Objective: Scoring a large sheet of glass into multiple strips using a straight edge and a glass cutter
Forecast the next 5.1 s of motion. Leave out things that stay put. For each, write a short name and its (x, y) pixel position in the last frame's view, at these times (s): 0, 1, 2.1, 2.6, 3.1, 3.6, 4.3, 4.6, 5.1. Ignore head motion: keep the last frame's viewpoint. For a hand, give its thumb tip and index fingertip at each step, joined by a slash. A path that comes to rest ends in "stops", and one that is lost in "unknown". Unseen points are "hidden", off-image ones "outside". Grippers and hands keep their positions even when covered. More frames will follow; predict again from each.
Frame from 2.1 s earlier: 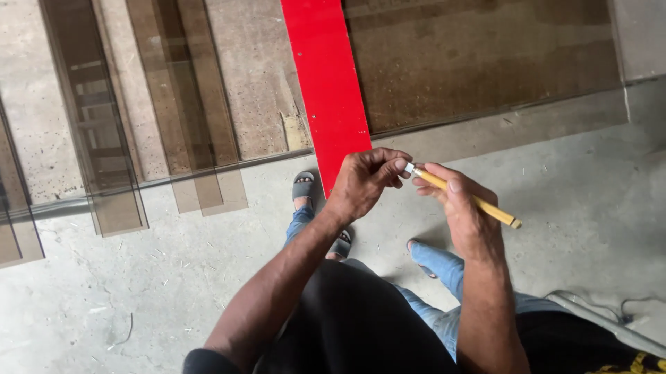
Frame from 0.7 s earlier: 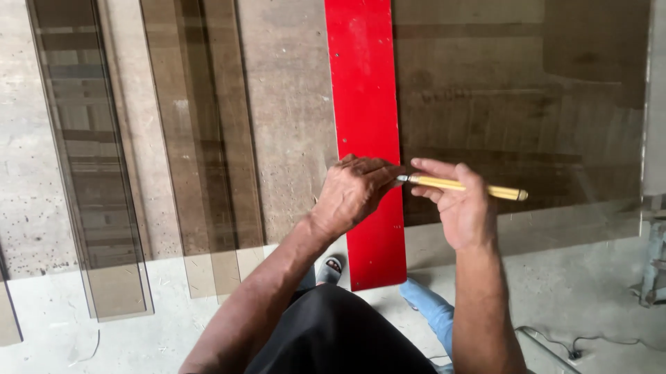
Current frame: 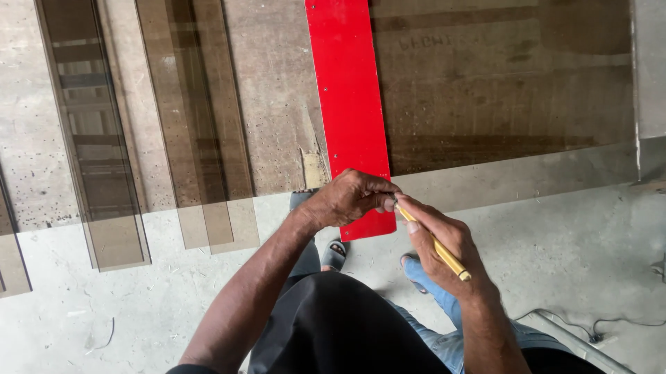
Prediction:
yellow glass cutter: (433, 241) outside outside (411, 154) (406, 264) (403, 231) (396, 217) (398, 214) (396, 222)
red straight edge: (352, 104) (359, 91) (359, 91) (358, 116) (360, 141) (344, 112) (345, 99) stops
left hand: (395, 203)/(402, 195) (371, 125)/(346, 52) (370, 122)/(346, 52) (370, 117)/(346, 52) (371, 116)/(355, 65) (403, 192)/(391, 154) (403, 199)/(395, 161) (403, 204)/(393, 163) (372, 195)/(359, 196)
right hand: (412, 224)/(396, 199) outside outside (408, 144)/(399, 134) (393, 251)/(399, 261) (405, 230)/(398, 226) (414, 202)/(395, 206) (416, 203)/(396, 209) (420, 212)/(392, 212)

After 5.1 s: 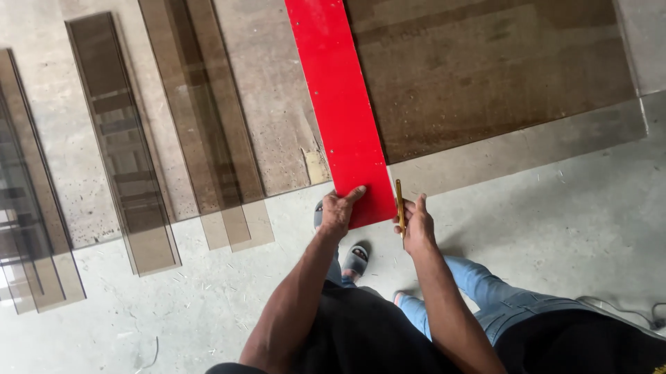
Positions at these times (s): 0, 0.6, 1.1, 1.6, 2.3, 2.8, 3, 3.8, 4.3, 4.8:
yellow glass cutter: (401, 208) (408, 259) (450, 274) (472, 251) (581, 139) (543, 206) (532, 204) outside outside outside
red straight edge: (339, 99) (289, 116) (373, 103) (366, 82) (382, 88) (382, 88) (382, 88) (377, 58) stops
tinted glass strip: hidden (314, 104) (286, 93) stops
left hand: (371, 183)/(360, 187) (308, 191)/(302, 206) (388, 172)/(378, 193) (395, 108)/(354, 65) (497, 161)/(500, 158) (478, 172)/(480, 170) (473, 170)/(476, 168) (404, 99)/(370, 35) stops
right hand: (422, 194)/(396, 199) (420, 242)/(401, 250) (459, 263)/(443, 265) (465, 239)/(460, 244) (594, 128)/(575, 115) (519, 191)/(498, 173) (510, 187)/(490, 170) outside outside outside

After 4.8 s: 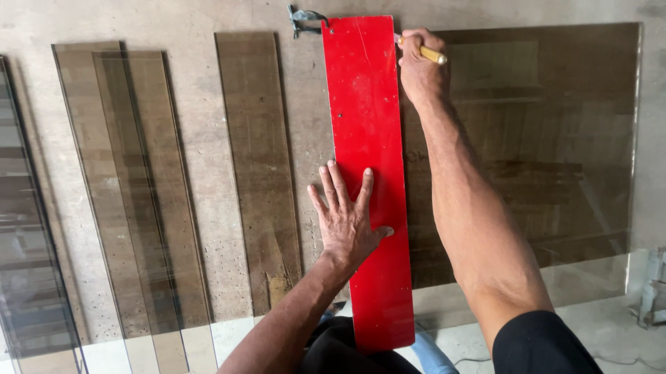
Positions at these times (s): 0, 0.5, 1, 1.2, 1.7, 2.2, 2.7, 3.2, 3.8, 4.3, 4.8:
yellow glass cutter: (423, 50) (428, 201) (436, 371) outside (407, 318) (409, 327) (408, 324) (401, 359) outside outside outside
red straight edge: (370, 177) (372, 193) (381, 242) (380, 247) (381, 244) (381, 228) (375, 219) (357, 225) (309, 257) (405, 230) (421, 213)
left hand: (392, 233)/(369, 169) (386, 232)/(367, 170) (394, 233)/(366, 170) (395, 235)/(368, 170) (423, 320)/(412, 280) (420, 320)/(413, 279) (415, 328)/(412, 286) (376, 314)/(358, 307) (304, 331)/(295, 342) (390, 302)/(353, 295) (433, 265)/(406, 198)
right hand: (416, 36)/(399, 38) (424, 187)/(413, 178) (436, 358)/(426, 341) (399, 366)/outside (408, 323)/(401, 313) (432, 319)/(407, 317) (430, 318)/(407, 318) (427, 351)/(395, 346) (418, 373)/(399, 371) outside outside

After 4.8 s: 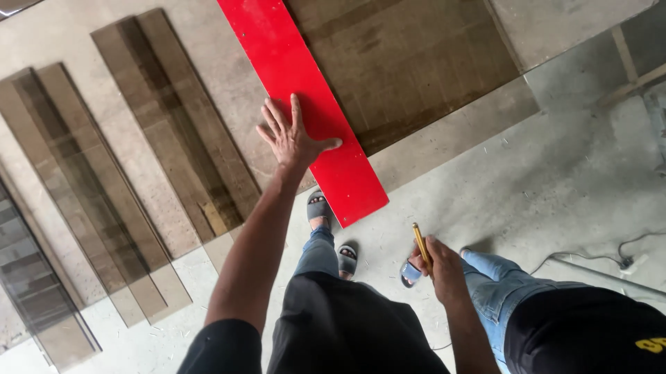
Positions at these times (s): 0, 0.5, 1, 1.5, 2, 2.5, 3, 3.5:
yellow glass cutter: (424, 250) (470, 128) (481, 183) (459, 137) outside outside outside (382, 141)
red straight edge: (302, 99) (306, 94) (306, 94) (306, 94) (300, 75) (299, 68) (296, 67) (319, 111)
left hand: (342, 144)/(291, 96) (385, 143)/(404, 161) (413, 153)/(415, 156) (330, 109)/(330, 110) (339, 107)/(282, 57) (339, 104)/(283, 56) stops
right hand: (429, 236)/(412, 248) (490, 104)/(465, 102) (468, 170)/(433, 155) (455, 121)/(424, 119) outside outside outside (378, 131)/(367, 125)

